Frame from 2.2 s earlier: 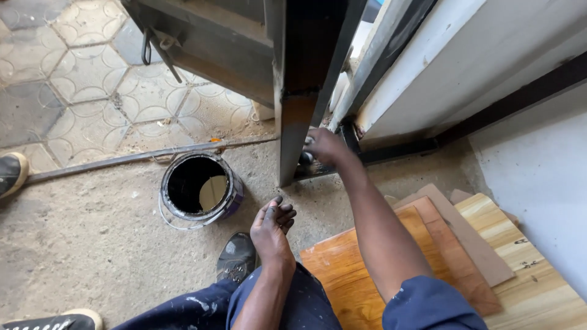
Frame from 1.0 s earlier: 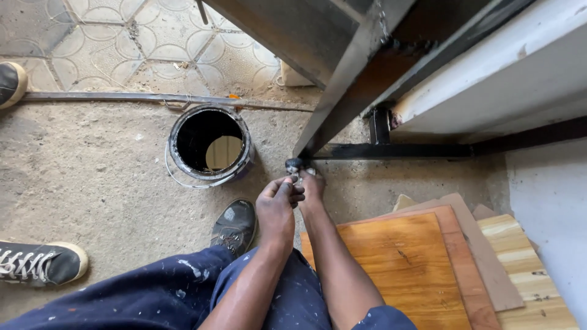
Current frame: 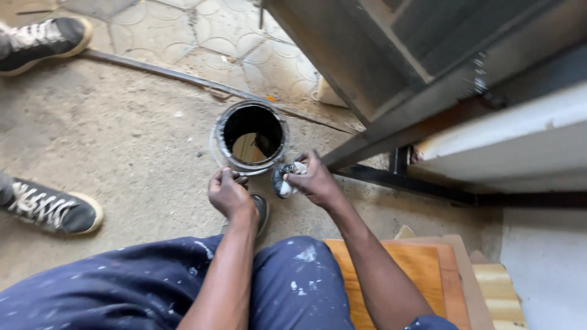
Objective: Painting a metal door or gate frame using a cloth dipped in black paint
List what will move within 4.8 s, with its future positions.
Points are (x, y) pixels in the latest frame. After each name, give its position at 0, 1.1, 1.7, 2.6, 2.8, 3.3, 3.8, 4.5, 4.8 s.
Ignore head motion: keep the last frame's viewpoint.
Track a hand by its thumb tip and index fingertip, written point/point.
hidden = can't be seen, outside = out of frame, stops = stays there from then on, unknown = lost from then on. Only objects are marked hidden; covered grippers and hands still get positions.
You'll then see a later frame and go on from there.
paint-soaked cloth: (287, 179) (257, 152) (259, 150) (312, 174) (373, 207) (517, 268) (513, 268) (482, 254) (486, 252)
open can of black paint: (251, 138) (262, 144) (259, 143) (259, 133) (259, 133) (259, 133) (259, 133) hidden hidden
left hand: (228, 169)/(228, 167) (251, 172)/(243, 172) (249, 171)/(240, 171) (260, 177)/(269, 182) (309, 187)/(312, 189) (544, 275)/(519, 275) (572, 280)/(558, 256) outside/(581, 275) (586, 308)/(551, 283)
right hand: (288, 179)/(297, 165) (258, 147)/(257, 147) (254, 148)/(260, 150) (316, 169)/(312, 166) (379, 192)/(377, 191) (517, 272)/(523, 271) (517, 276)/(524, 268) (491, 260)/(495, 253) (495, 255)/(498, 251)

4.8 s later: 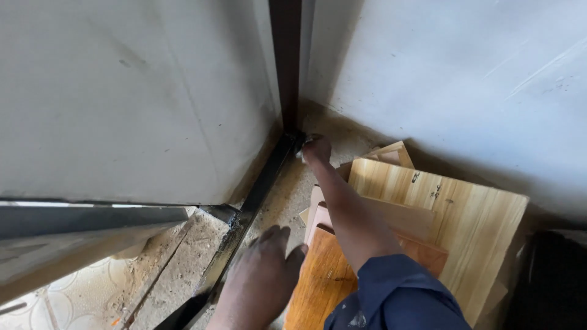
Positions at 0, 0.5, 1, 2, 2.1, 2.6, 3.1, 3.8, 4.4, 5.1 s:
paint-soaked cloth: (304, 147) (300, 144) (304, 128) outside outside (244, 123) (237, 114) (249, 132) (278, 141) (277, 136)
left hand: (298, 250)/(282, 238) (296, 224)/(279, 219) (288, 216)/(274, 218) (249, 197)/(243, 202) (238, 189)/(234, 197) (219, 180)/(221, 190) (231, 193)/(228, 200) (218, 196)/(219, 203) (237, 200)/(233, 208) (267, 202)/(257, 210)
right hand: (310, 140)/(306, 136) (305, 136)/(301, 137) (307, 123)/(307, 113) outside outside (248, 126)/(248, 129) (241, 110)/(243, 122) (256, 137)/(251, 131) (273, 152)/(275, 150) (268, 139)/(273, 146)

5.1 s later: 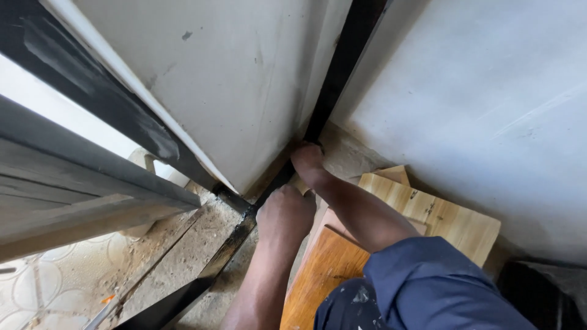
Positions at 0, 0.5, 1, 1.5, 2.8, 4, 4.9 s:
paint-soaked cloth: (307, 145) (306, 113) (288, 263) outside (264, 296) (291, 288) (285, 320)
open can of black paint: hidden outside outside outside outside outside (270, 304)
left hand: (308, 198)/(295, 206) (280, 223)/(270, 231) outside outside outside outside outside/(232, 317)
right hand: (300, 146)/(302, 153) (313, 130)/(310, 123) (281, 252)/(288, 256) outside (265, 287)/(268, 288) (289, 276)/(303, 281) outside/(279, 303)

